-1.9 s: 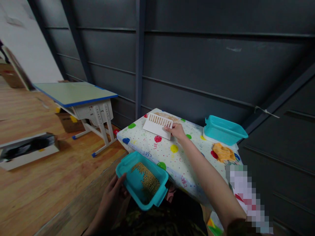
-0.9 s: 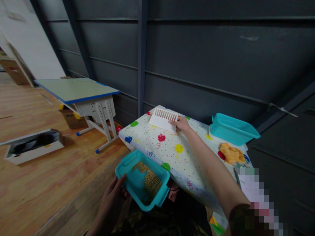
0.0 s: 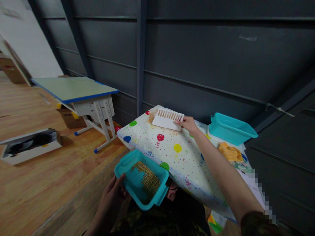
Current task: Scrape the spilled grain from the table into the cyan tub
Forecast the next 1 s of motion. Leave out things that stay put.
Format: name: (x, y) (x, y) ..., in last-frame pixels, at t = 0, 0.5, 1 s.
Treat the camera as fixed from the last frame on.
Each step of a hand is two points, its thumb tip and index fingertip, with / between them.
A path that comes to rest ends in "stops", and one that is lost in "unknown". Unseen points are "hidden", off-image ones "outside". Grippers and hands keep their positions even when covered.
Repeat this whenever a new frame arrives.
right hand: (172, 122)/(174, 120) (171, 122)/(173, 123) (170, 127)/(173, 127)

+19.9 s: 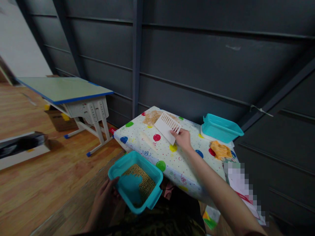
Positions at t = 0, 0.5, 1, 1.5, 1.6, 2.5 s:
white slotted plastic scraper: (167, 127) (156, 139) (149, 129) (157, 139) (158, 141) (162, 119)
right hand: (170, 131)/(171, 134) (162, 143)/(165, 144) (154, 131)/(158, 132) (165, 142)/(166, 141) (166, 144)/(167, 144) (164, 123)/(167, 123)

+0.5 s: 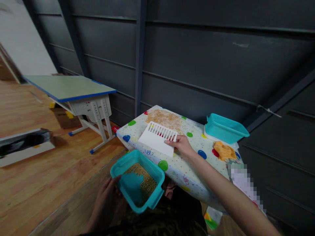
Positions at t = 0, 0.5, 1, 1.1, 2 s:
white slotted plastic scraper: (158, 138) (151, 128) (160, 138) (160, 141) (164, 118)
right hand: (164, 142)/(167, 144) (156, 130)/(160, 131) (167, 141)/(169, 140) (168, 144)/(169, 143) (167, 122)/(170, 123)

